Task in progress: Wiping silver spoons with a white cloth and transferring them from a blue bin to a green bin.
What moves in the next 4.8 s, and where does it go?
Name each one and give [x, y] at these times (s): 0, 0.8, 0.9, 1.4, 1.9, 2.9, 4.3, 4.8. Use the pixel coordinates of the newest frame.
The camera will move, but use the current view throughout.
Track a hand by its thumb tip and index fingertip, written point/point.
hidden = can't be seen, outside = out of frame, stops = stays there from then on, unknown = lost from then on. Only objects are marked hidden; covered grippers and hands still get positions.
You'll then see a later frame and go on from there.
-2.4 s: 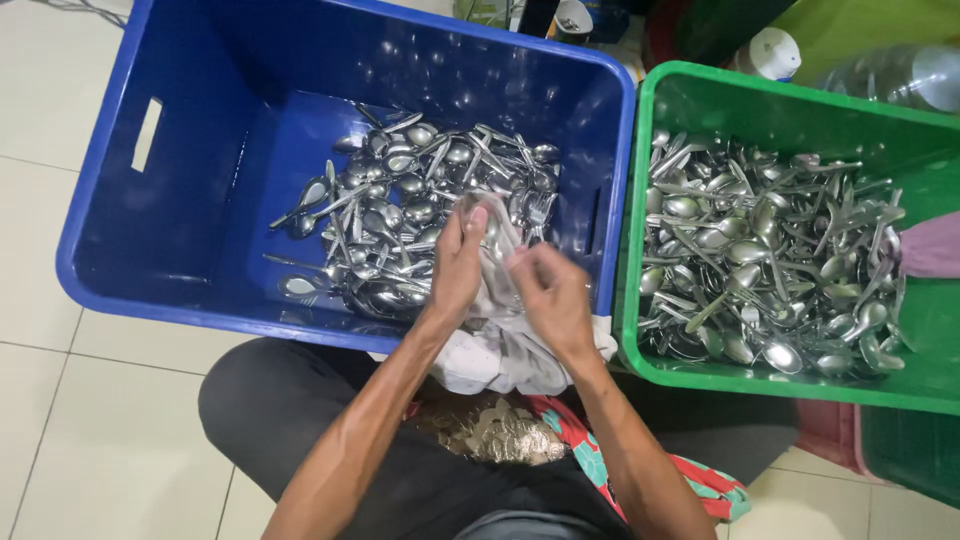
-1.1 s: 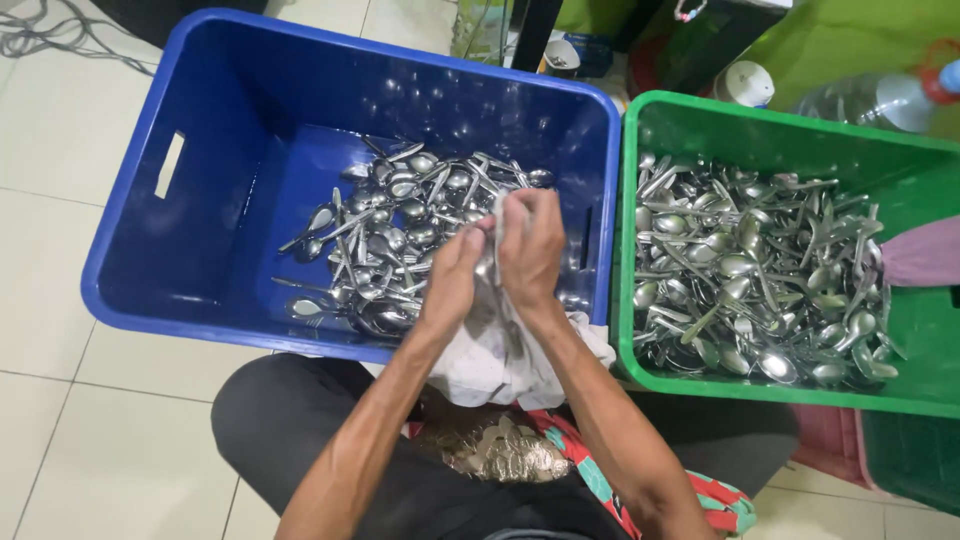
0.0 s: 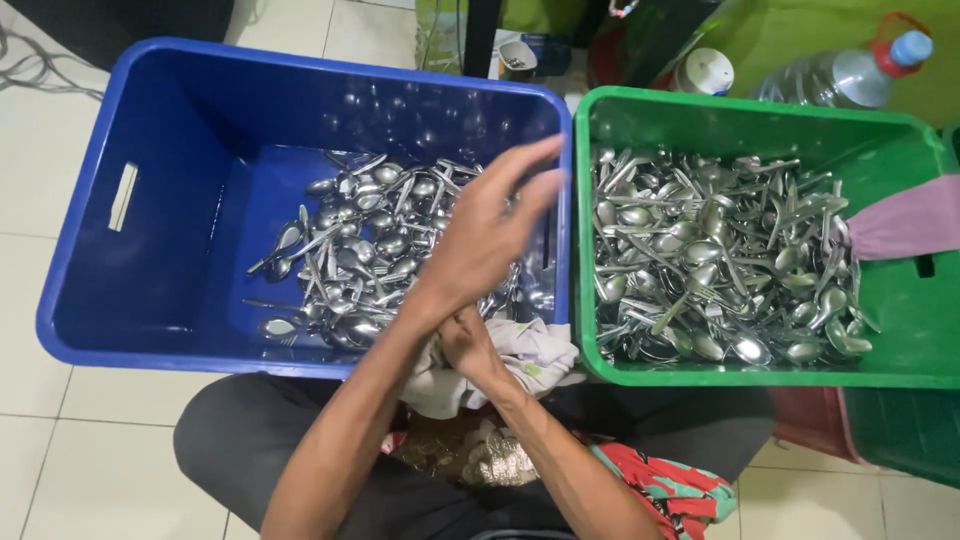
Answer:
white cloth: [507, 363] [515, 336] [517, 336] [487, 321] [509, 346] [698, 427] [541, 325] [509, 309]
left hand: [555, 182]/[564, 139] [434, 312]/[456, 318] [430, 334]/[440, 326] [402, 308]/[418, 254] [448, 312]/[457, 261] [648, 497]/[647, 349] [484, 211]/[480, 207] [337, 211]/[330, 227]
right hand: [434, 306]/[428, 269] [580, 195]/[562, 229] [638, 198]/[558, 241] [618, 331]/[569, 278] [577, 342]/[564, 311] [794, 357]/[751, 346] [543, 211]/[542, 194] [499, 172]/[487, 163]

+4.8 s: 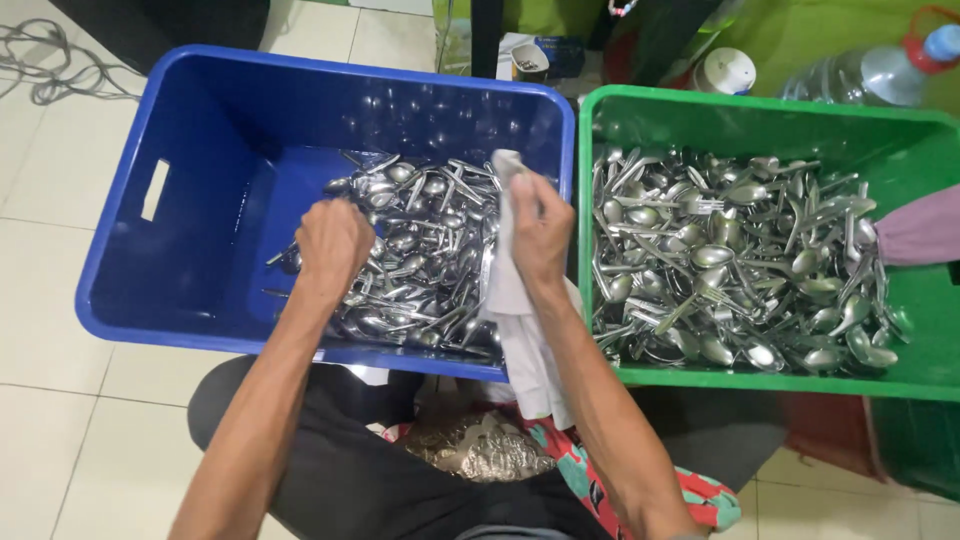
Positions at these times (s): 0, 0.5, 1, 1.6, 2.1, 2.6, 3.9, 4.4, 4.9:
white cloth: [519, 315] [524, 327] [526, 318] [526, 322] [530, 317] [511, 308] [501, 330] [517, 325] [511, 323]
bunch of silver spoons: [357, 219] [413, 197] [418, 221] [415, 222] [403, 230] [423, 217] [395, 262] [443, 194] [447, 182]
left hand: [357, 214]/[351, 228] [374, 210]/[384, 226] [388, 221]/[398, 233] [388, 219]/[392, 229] [378, 220]/[391, 241] [365, 212]/[387, 230] [357, 240]/[360, 258] [479, 282]/[476, 287] [473, 287]/[472, 279]
right hand: [513, 179]/[502, 169] [473, 189]/[474, 162] [448, 204]/[437, 188] [450, 220]/[443, 211] [440, 234]/[422, 209] [489, 213]/[487, 217] [442, 287]/[440, 291] [468, 225]/[470, 238] [477, 211]/[475, 228]

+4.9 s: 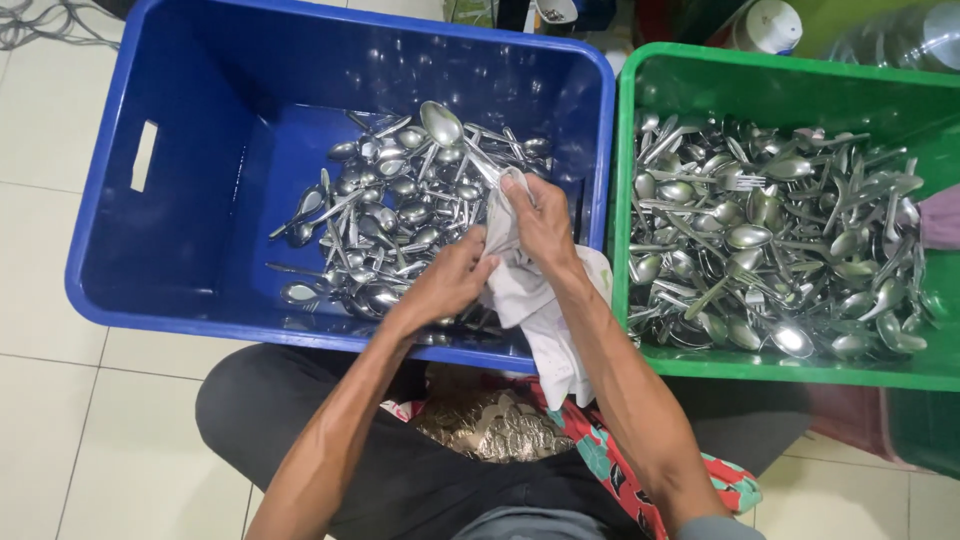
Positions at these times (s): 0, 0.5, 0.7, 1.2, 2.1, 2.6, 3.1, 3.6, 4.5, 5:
white cloth: [537, 305] [536, 312] [533, 305] [561, 308] [548, 303] [559, 308] [543, 304] [539, 300] [571, 305] [532, 299]
bunch of silver spoons: [468, 150] [398, 198] [378, 153] [460, 202] [464, 198] [462, 207] [475, 210] [483, 208] [462, 208] [489, 197]
left hand: [496, 266]/[494, 257] [423, 206]/[448, 198] [382, 188]/[408, 178] [436, 217]/[459, 238] [441, 229]/[460, 232] [454, 229]/[466, 241] [455, 244]/[459, 245] [471, 240]/[480, 228] [452, 231]/[464, 236] [476, 231]/[495, 240]
right hand: [501, 183]/[498, 202] [449, 229]/[448, 239] [488, 217]/[473, 210] [458, 198]/[457, 194] [517, 166]/[517, 160] [476, 186]/[478, 189] [501, 165]/[495, 168] [485, 180]/[484, 199] [472, 203]/[457, 206] [502, 179]/[504, 180]

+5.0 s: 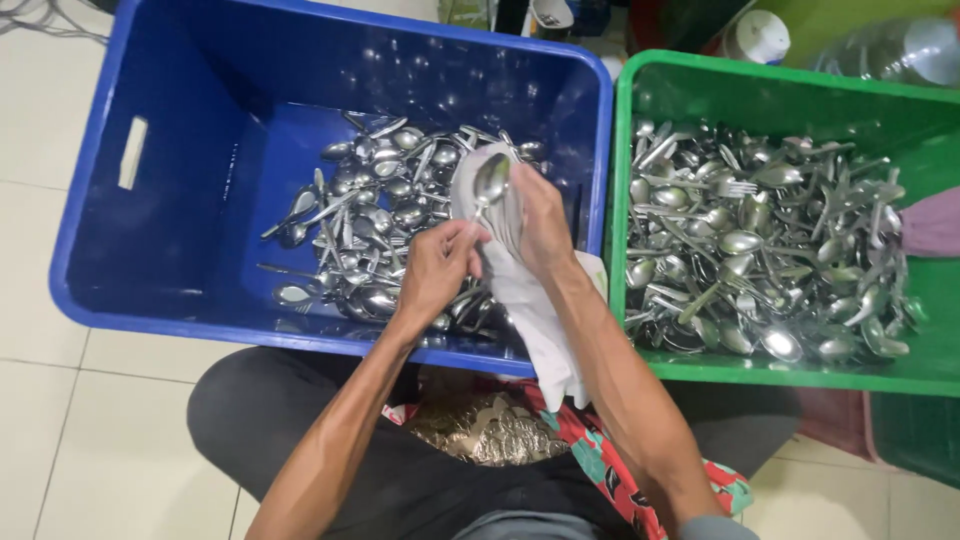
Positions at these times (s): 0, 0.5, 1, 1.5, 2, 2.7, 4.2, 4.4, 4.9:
white cloth: [528, 300] [538, 310] [510, 312] [510, 318] [531, 297] [563, 307] [561, 303] [536, 308] [546, 308]
bunch of silver spoons: [486, 198] [423, 224] [422, 209] [402, 215] [430, 177] [456, 193] [427, 222] [427, 220] [342, 186]
left hand: [473, 232]/[491, 241] [392, 179]/[424, 170] [405, 186]/[412, 167] [351, 147]/[334, 141] [416, 203]/[440, 213] [441, 232]/[460, 229] [390, 192]/[426, 189] [397, 187]/[427, 198] [276, 160]/[308, 154]
right hand: [499, 181]/[500, 181] [447, 232]/[449, 245] [446, 248]/[437, 255] [434, 245]/[430, 262] [480, 194]/[487, 169] [467, 199]/[466, 202] [455, 247]/[442, 247] [440, 253]/[436, 246] [439, 290]/[440, 273]

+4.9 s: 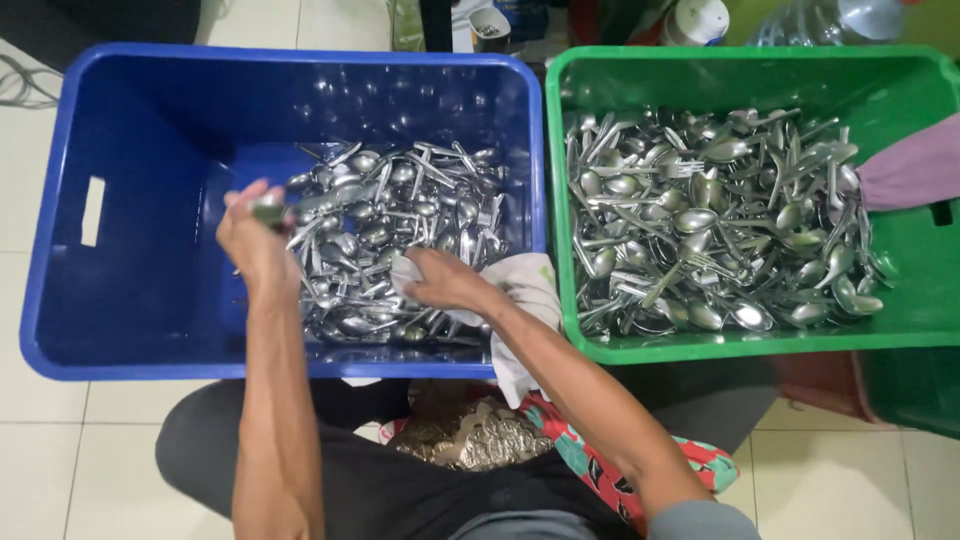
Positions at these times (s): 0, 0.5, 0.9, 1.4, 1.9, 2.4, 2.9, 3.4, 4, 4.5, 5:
white cloth: [518, 303] [514, 297] [518, 301] [524, 301] [517, 298] [494, 301] [488, 305] [489, 306] [479, 310] [486, 306] [517, 302]
bunch of silver spoons: [297, 207] [664, 182] hidden hidden hidden hidden hidden hidden hidden hidden hidden
bunch of silver spoons: hidden hidden hidden [352, 198] [300, 164] [291, 218] [396, 242] [400, 230] [369, 220] [376, 218] [387, 234]
left hand: [227, 190]/[259, 180] [388, 163]/[386, 154] [366, 219]/[364, 216] [361, 225]/[360, 222] [294, 154]/[290, 153] [296, 201]/[283, 205] [375, 210]/[367, 217] [387, 198]/[377, 211] [345, 183]/[341, 198] [357, 180]/[350, 196] [370, 213]/[366, 230]
right hand: [408, 298]/[410, 281] [428, 307]/[423, 313] [424, 308]/[423, 301] [421, 306]/[419, 293] [419, 304]/[414, 287] [438, 241]/[456, 226] [415, 231]/[405, 220] [407, 244]/[399, 226] [413, 248]/[415, 267] [421, 249]/[419, 268] [408, 256]/[424, 258]

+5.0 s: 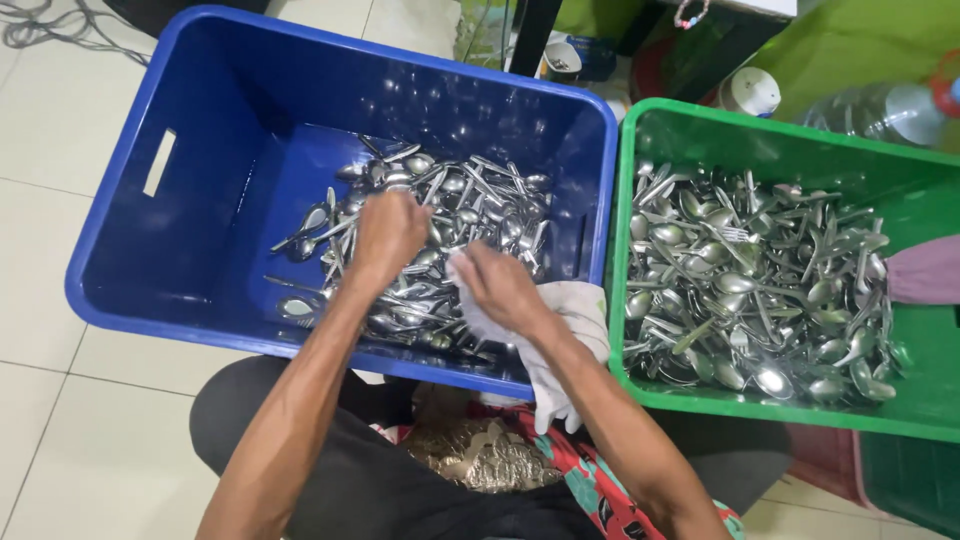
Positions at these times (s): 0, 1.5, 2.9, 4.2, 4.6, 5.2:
white cloth: [552, 330] [524, 335] [523, 317] [551, 305] [548, 324] [558, 329]
bunch of silver spoons: [438, 240] [449, 241] [538, 167] [462, 166] [490, 217] [481, 200]
left hand: [425, 217]/[417, 233] [442, 206]/[436, 219] [490, 274]/[507, 257] [445, 193]/[471, 212] [467, 233]/[477, 262] [454, 227]/[476, 250]
right hand: [456, 265]/[469, 271] [472, 266]/[468, 287] [541, 209]/[522, 234] [557, 165]/[559, 161] [502, 177]/[507, 183] [472, 204]/[477, 208]

